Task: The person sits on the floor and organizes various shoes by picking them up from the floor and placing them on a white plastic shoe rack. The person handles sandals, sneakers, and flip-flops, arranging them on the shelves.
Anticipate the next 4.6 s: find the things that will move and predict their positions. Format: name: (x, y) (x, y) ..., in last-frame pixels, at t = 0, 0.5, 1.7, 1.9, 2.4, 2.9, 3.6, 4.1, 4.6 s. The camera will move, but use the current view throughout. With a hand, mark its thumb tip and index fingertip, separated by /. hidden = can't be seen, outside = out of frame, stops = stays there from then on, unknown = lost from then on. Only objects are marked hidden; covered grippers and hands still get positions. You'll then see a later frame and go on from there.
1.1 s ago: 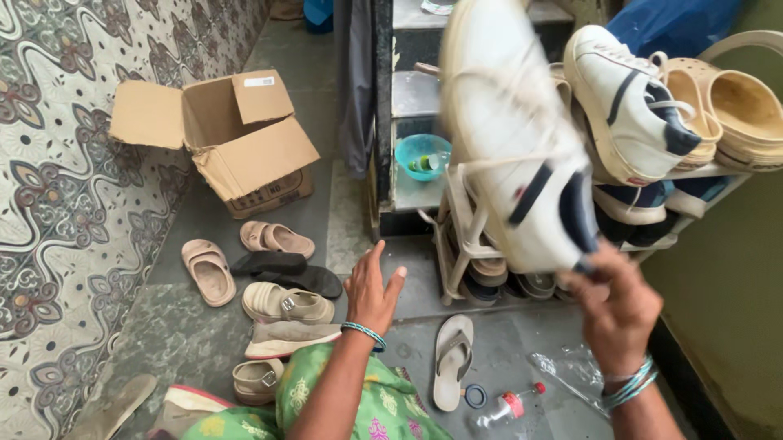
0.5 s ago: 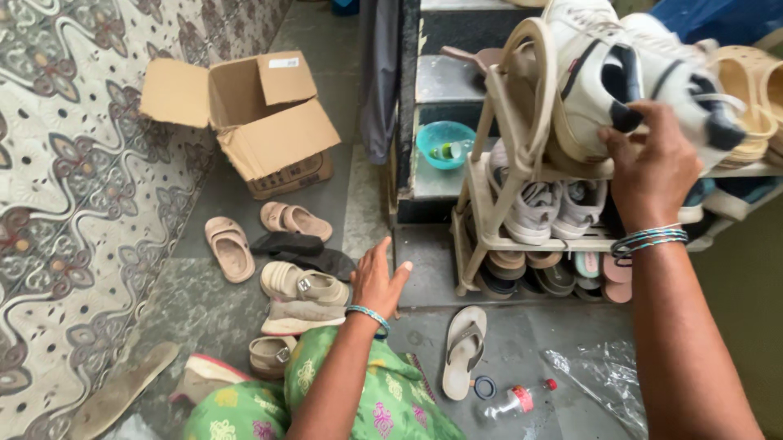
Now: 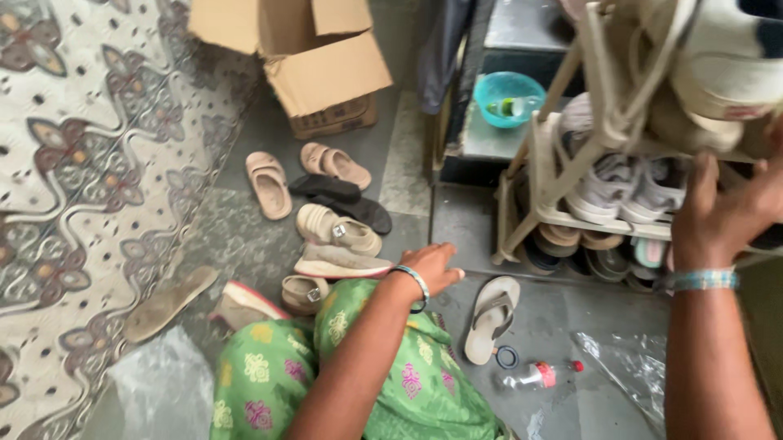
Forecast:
beige sneaker with pink sole: (245, 308) (245, 308) (245, 308) (257, 299) (269, 265) (276, 273) (274, 268) (284, 285) (284, 285)
beige sneaker with pink sole: (343, 262) (343, 262) (343, 262) (343, 262) (341, 255) (355, 263) (331, 212) (313, 225) (281, 232)
left hand: (461, 274)/(452, 251) (475, 250)/(477, 228) (279, 343)/(274, 346) (277, 334)/(273, 337) (279, 293)/(274, 289) (277, 312)/(267, 308) (278, 285)/(277, 280) (242, 326)/(231, 326) (193, 309)/(196, 315)
right hand: (699, 175)/(766, 134) (471, 270)/(473, 254) (361, 246)/(355, 230) (373, 250)/(367, 231) (375, 261)/(386, 236) (391, 261)/(404, 261) (364, 208)/(367, 189) (339, 209)/(336, 196) (323, 250)/(316, 244)

